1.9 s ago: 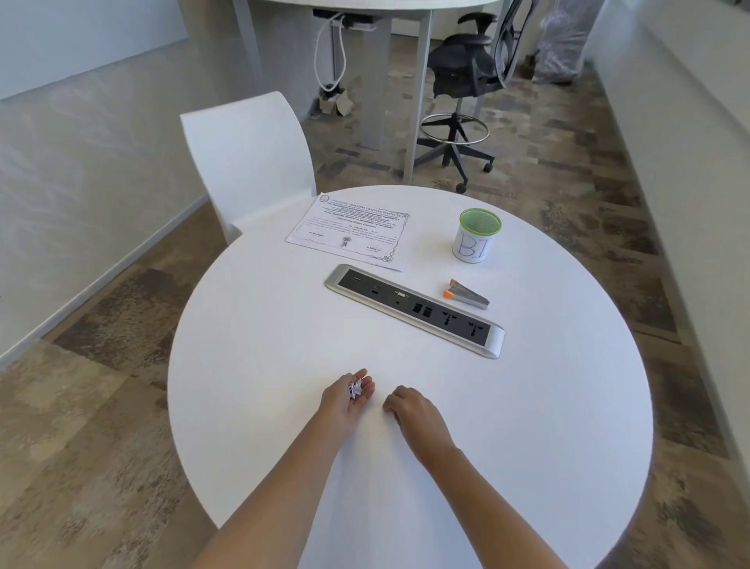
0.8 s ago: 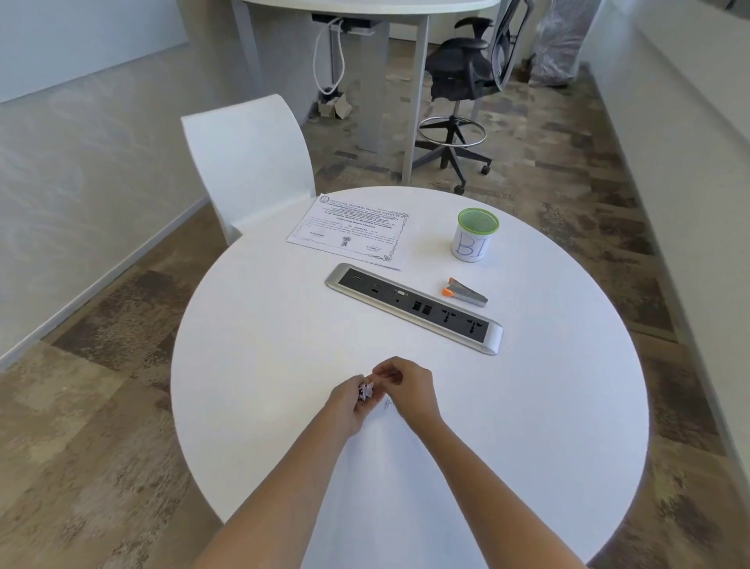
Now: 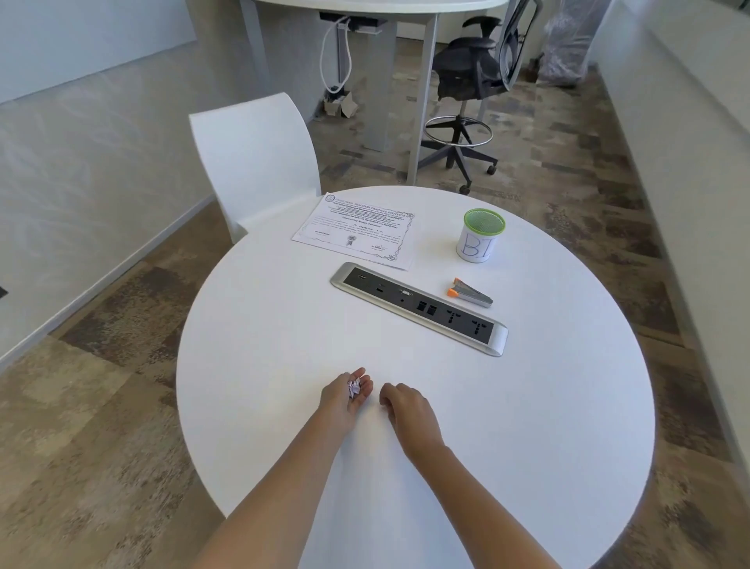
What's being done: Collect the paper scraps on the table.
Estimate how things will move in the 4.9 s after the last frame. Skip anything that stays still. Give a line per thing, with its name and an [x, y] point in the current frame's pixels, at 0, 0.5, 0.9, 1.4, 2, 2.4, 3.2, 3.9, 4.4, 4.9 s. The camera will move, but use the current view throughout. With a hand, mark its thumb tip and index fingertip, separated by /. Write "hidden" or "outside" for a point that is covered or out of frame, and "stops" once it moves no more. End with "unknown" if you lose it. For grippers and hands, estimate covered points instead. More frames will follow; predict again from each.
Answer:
bunch of small white paper scraps: [354, 387] [370, 395] [354, 388] [350, 389] [348, 389] [348, 389] [351, 394] [341, 385] [322, 384] [337, 387]
left hand: [350, 378]/[366, 374] [371, 384]/[381, 385] [351, 376]/[367, 373] [345, 378]/[361, 374] [342, 378]/[358, 373] [342, 382]/[357, 375] [347, 384]/[362, 382] [337, 379]/[350, 370] [317, 384]/[329, 371] [333, 385]/[345, 373]
right hand: [398, 408]/[388, 405] [384, 388]/[380, 379] [397, 409]/[396, 398] [397, 399]/[396, 403] [390, 409]/[382, 406] [404, 429]/[391, 419] [407, 391]/[404, 384] [404, 392]/[394, 389] [393, 403]/[394, 404] [405, 392]/[401, 397]

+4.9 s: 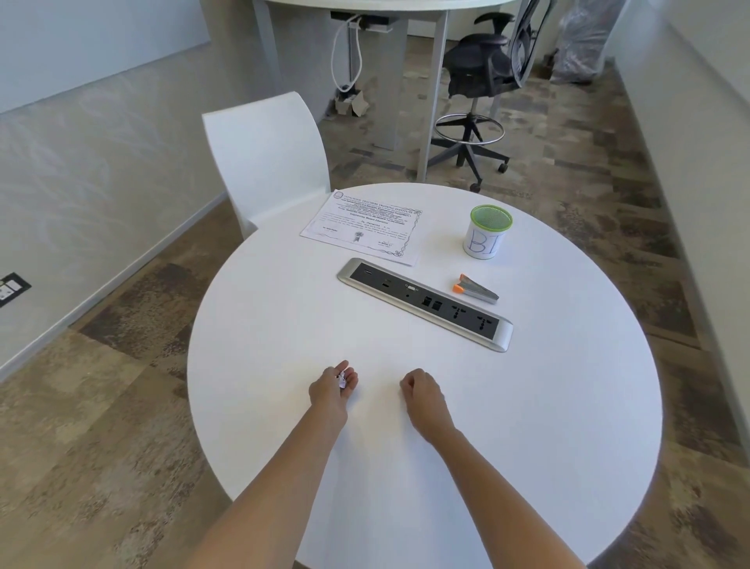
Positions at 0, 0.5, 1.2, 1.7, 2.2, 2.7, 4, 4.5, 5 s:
bunch of small white paper scraps: [341, 379] [357, 381] [364, 376] [338, 370] [339, 368] [341, 368] [377, 373] [414, 342] [409, 336]
left hand: [337, 376]/[349, 366] [352, 372]/[367, 369] [362, 367]/[377, 363] [334, 361]/[348, 355] [335, 360]/[349, 355] [336, 360]/[350, 354] [383, 362]/[390, 357] [407, 326]/[427, 333] [383, 305]/[420, 305]
right hand: [409, 385]/[405, 390] [418, 369]/[413, 364] [413, 356]/[409, 354] [418, 364]/[412, 365] [420, 365]/[412, 357] [427, 378]/[417, 375] [388, 364]/[376, 360] [410, 338]/[409, 329] [405, 325]/[392, 314]

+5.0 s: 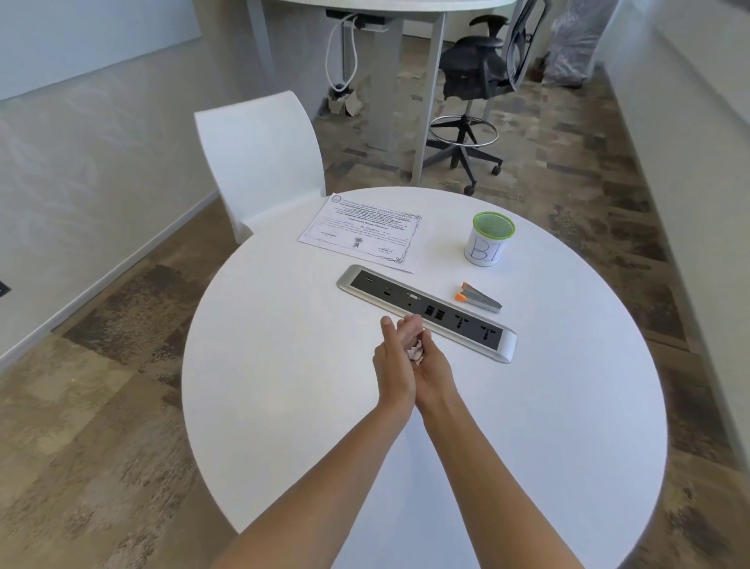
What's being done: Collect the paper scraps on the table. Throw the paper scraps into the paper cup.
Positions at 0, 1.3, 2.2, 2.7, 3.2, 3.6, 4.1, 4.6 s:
bunch of small white paper scraps: [415, 350] [435, 318] [430, 306] [428, 336] [459, 286] [491, 235] hidden hidden
left hand: [389, 319]/[427, 318] [427, 294]/[420, 268] [414, 284]/[413, 258] [395, 289]/[400, 273] [378, 305]/[381, 289] [388, 293]/[382, 292] [389, 303]/[383, 296] [390, 303]/[384, 295]
right hand: [410, 337]/[397, 326] [436, 295]/[425, 285] [433, 284]/[422, 272] [432, 328]/[424, 316] [453, 274]/[445, 267] [493, 221]/[489, 210] unknown

